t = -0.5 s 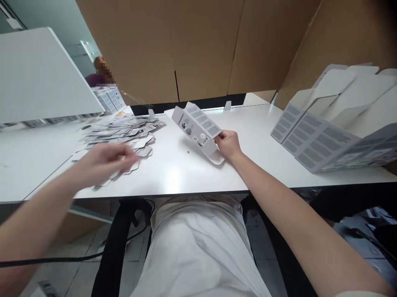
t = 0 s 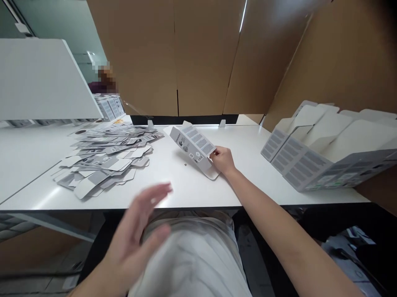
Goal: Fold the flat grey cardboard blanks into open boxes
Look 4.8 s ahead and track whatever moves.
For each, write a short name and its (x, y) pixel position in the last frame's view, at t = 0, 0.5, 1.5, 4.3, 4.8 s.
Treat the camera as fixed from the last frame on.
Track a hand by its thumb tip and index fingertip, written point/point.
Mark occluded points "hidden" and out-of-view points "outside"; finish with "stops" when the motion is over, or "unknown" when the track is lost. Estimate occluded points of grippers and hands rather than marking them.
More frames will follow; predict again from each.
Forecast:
grey printed cardboard box: (194, 148) (199, 145) (186, 137) hidden (195, 150)
left hand: (158, 224)/(156, 189) (180, 121)/(189, 131) (185, 139)/(186, 134) unknown

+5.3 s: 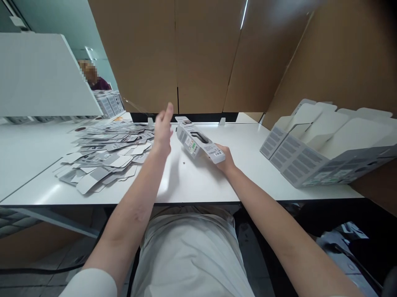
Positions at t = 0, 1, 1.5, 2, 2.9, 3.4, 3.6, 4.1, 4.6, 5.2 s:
grey printed cardboard box: (195, 147) (195, 147) (201, 146) (197, 148) (194, 142) (196, 145) (183, 136) (177, 134) (183, 134) (182, 137)
left hand: (167, 104)/(166, 105) (195, 136)/(198, 140) (199, 137)/(200, 143) (197, 135)/(197, 142) (187, 134)/(190, 137) (202, 139)/(200, 140) (188, 133)/(187, 133) (178, 129)/(179, 130) (187, 129)/(187, 131) (178, 129)/(181, 131)

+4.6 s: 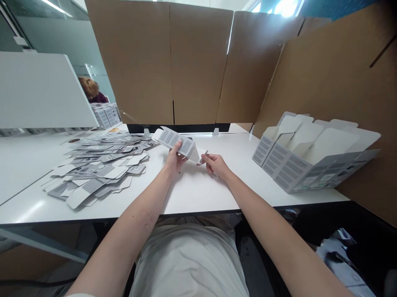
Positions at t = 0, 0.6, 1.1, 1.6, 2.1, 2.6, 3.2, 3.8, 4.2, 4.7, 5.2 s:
grey printed cardboard box: (179, 144) (178, 147) (179, 146) (184, 147) stops
left hand: (183, 139)/(183, 141) (174, 139)/(177, 141) (174, 140)/(177, 141) (182, 141)/(186, 144) (184, 141)/(189, 144) stops
right hand: (201, 154)/(201, 164) (197, 160)/(199, 158) (194, 163)/(200, 141) (194, 160)/(204, 140) (195, 160)/(200, 145) (195, 162)/(202, 148) stops

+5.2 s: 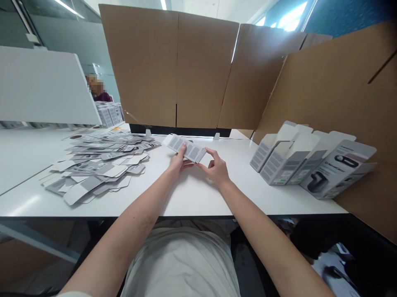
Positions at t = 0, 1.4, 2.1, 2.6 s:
right hand: (196, 164)/(203, 150) (194, 165)/(202, 151) (195, 164)/(198, 162) (194, 163)/(198, 161)

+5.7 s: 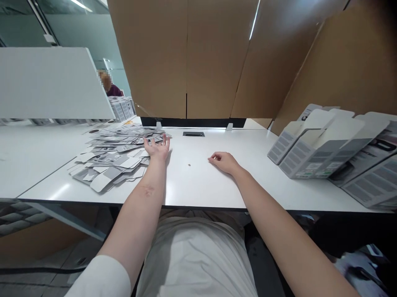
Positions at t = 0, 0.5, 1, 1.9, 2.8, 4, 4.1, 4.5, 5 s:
grey printed cardboard blank: hidden (143, 140) (158, 133) (206, 144) (205, 143) (195, 142) stops
left hand: (145, 137)/(151, 137) (140, 136)/(150, 134) (170, 129)/(171, 129) (195, 141)/(197, 138) (198, 134)/(209, 142) unknown
right hand: (209, 159)/(211, 163) (208, 160)/(211, 163) (208, 156)/(210, 159) (221, 145)/(219, 139) (210, 146)/(216, 138) (205, 156)/(200, 150) (207, 156)/(201, 148) (211, 155)/(212, 138) (214, 145)/(212, 141)

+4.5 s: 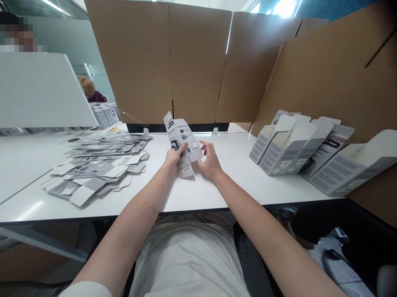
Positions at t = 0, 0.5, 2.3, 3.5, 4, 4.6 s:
grey printed cardboard blank: (184, 145) (185, 146) (187, 154) (192, 160) (175, 144) (183, 150)
left hand: (189, 141)/(185, 144) (191, 147)/(186, 146) (187, 140)/(189, 144) (190, 144)/(193, 151) (166, 138)/(173, 138) (174, 135)/(184, 139)
right hand: (198, 158)/(198, 142) (200, 149)/(199, 146) (193, 154)/(192, 145) (196, 156)/(194, 156) (194, 153)/(195, 154) (189, 160)/(194, 162)

